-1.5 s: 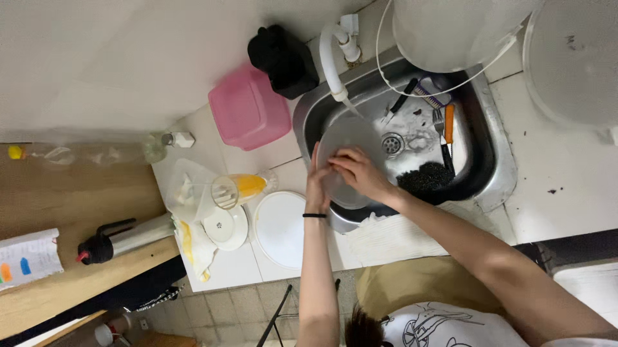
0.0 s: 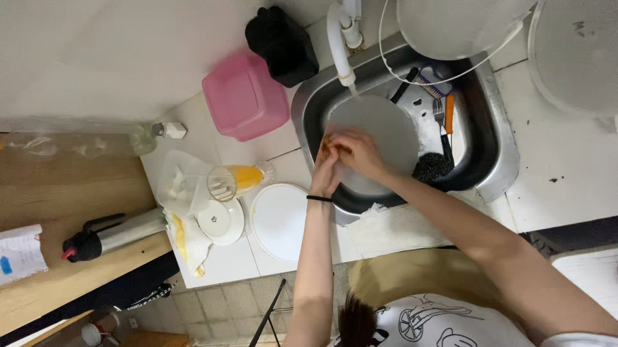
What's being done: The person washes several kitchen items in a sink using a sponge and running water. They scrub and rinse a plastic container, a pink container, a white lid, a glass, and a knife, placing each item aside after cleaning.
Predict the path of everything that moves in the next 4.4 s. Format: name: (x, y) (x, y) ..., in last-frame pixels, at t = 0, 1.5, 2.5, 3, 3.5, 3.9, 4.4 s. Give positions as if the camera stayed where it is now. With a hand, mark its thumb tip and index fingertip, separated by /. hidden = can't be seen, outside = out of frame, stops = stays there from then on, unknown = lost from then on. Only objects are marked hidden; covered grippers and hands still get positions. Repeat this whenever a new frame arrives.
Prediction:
translucent round lid with tape label: (372, 143) (347, 151) (388, 127) (376, 122) (390, 139) (382, 131) (376, 129)
yellow-orange sponge: (330, 147) (422, 127) hidden hidden hidden hidden hidden
left hand: (337, 142)/(331, 126) (319, 164)/(298, 144) (343, 93)/(357, 92) (339, 113)/(343, 110) (341, 119)/(351, 121) (351, 122)/(350, 108) (345, 133)/(340, 124)
right hand: (329, 152)/(324, 148) (390, 105)/(395, 104) (426, 160)/(413, 149) (413, 123)/(428, 108) (421, 162)/(428, 153) (439, 147)/(439, 125) (425, 134)/(430, 126)

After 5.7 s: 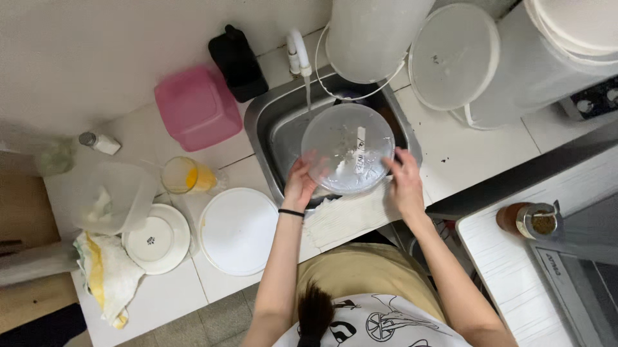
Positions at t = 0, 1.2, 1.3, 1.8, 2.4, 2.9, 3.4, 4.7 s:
translucent round lid with tape label: (348, 148) (446, 60) (445, 60) (402, 99) (392, 112) (323, 158) (323, 176) (311, 156)
translucent round lid with black marking: (454, 56) (454, 56) (454, 56) (454, 56) (456, 131) (347, 134) (325, 132) (332, 131)
left hand: (312, 165)/(311, 153) (293, 217)/(294, 208) (292, 218)/(293, 210) (322, 186)/(322, 179) (375, 143)/(365, 132) (309, 153)/(302, 155) (301, 146)/(284, 140) (282, 124)/(317, 122)
right hand: (397, 181)/(383, 164) (446, 97)/(468, 118) (449, 99)/(467, 121) (402, 133)/(407, 141) (496, 141)/(498, 149) (353, 159)/(351, 158) (333, 184)/(331, 163) (373, 135)/(369, 138)

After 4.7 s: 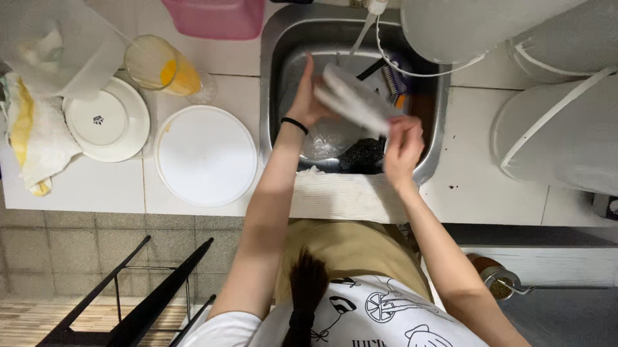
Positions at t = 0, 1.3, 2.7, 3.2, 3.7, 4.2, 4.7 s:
translucent round lid with tape label: (323, 130) (323, 130) (323, 130) (323, 130) (327, 112) (324, 114) (326, 123)
translucent round lid with black marking: (357, 98) (338, 111) (347, 82) (379, 84) (535, 113) (538, 82) (524, 88)
left hand: (306, 61)/(346, 78) (295, 89)/(302, 93) (299, 61)/(306, 63) (338, 68)/(327, 55) (313, 123)/(306, 114) (301, 130)/(275, 112) (295, 130)/(279, 126)
right hand: (400, 129)/(393, 130) (315, 54)/(318, 61) (395, 79)/(396, 72) (422, 94)/(426, 82) (584, 151)/(591, 150) (511, 124)/(568, 140) (501, 138)/(518, 146)

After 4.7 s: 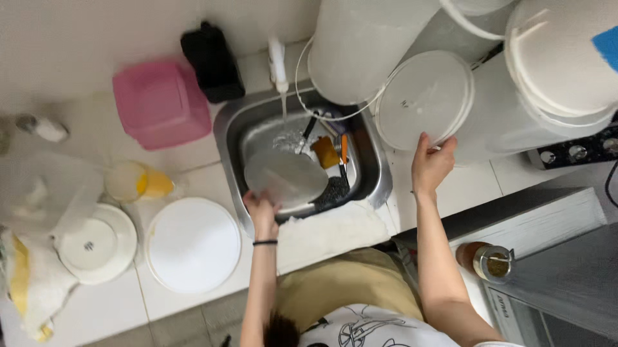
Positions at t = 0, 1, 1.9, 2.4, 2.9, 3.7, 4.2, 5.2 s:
translucent round lid with tape label: (286, 179) (421, 93) (417, 110) stops
translucent round lid with black marking: (425, 100) (439, 92) (440, 63) hidden hidden hidden hidden hidden
white round lid: (193, 245) (193, 245) (193, 245) (193, 245) (183, 249) (216, 214) (273, 166) (289, 174)
yellow-orange sponge: (325, 151) (325, 151) (325, 151) (325, 151) (325, 151) (316, 150) (289, 141) (278, 151)
left hand: (265, 195)/(251, 196) (408, 136)/(378, 135) (396, 136)/(386, 122) (333, 163)/(333, 160) (183, 273)/(158, 286) (190, 256)/(181, 248) (280, 191)/(260, 167) (292, 195)/(281, 168)
right hand: (426, 141)/(442, 142) (418, 137)/(444, 124) outside (450, 74)/(452, 66) (256, 108)/(253, 121) (294, 164)/(297, 157) (290, 138)/(290, 129) (271, 145)/(266, 140)

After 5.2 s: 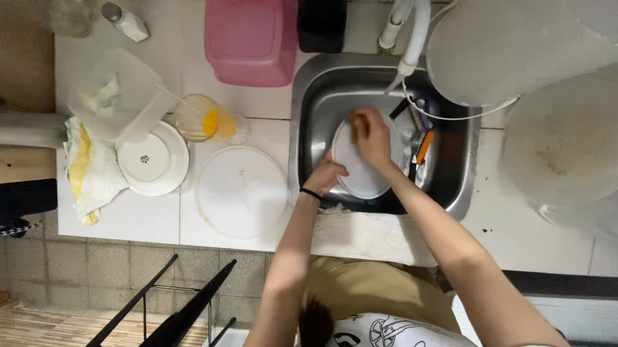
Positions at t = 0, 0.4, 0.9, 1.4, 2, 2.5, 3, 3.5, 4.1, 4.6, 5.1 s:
white round lid: (363, 159) (349, 166) (340, 166) (342, 168) (343, 168) (358, 152) (391, 161) (390, 152) (372, 143) (404, 125) (401, 146)
yellow-orange sponge: (358, 125) (353, 132) (344, 137) (347, 137) (373, 124) (390, 133) (381, 118) (363, 123) (373, 131) (410, 158) (399, 179)
left hand: (354, 178)/(352, 144) (353, 185)/(357, 144) (354, 178)/(358, 145) (354, 176)/(358, 147) (353, 181)/(356, 139) (346, 185)/(330, 146) (354, 163)/(351, 127) (344, 172)/(350, 128) (327, 171)/(324, 135) (343, 117)/(339, 117) (360, 117)/(358, 116)
right hand: (356, 120)/(353, 112) (346, 133)/(338, 126) (339, 154)/(329, 152) (343, 152)/(335, 151) (369, 117)/(365, 116) (374, 113)/(381, 119) (365, 119)/(377, 99) (359, 123)/(354, 117) (374, 119)/(372, 117) (395, 144)/(410, 141) (398, 190)/(395, 175)

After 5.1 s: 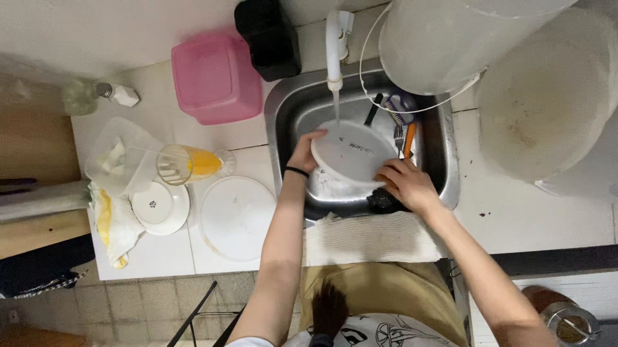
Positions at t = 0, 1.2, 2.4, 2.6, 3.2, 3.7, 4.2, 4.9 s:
white round lid: (353, 152) (333, 151) (325, 163) (332, 169) (329, 171) (347, 124) (372, 131) (339, 147)
yellow-orange sponge: (384, 177) (317, 168) (307, 136) (320, 133) (337, 135) (378, 173) stops
left hand: (334, 127)/(335, 125) (297, 146)/(320, 141) (323, 174)/(317, 145) (325, 182)/(320, 153) (320, 184)/(307, 157) (310, 129)/(314, 125) (315, 106)/(345, 109) (301, 142)/(293, 129)
right hand: (385, 189)/(378, 175) (317, 175)/(309, 171) (302, 150)/(296, 139) (317, 124)/(312, 119) (335, 121)/(333, 130) (392, 137)/(391, 143) (407, 168)/(413, 164) (362, 179)/(377, 166)

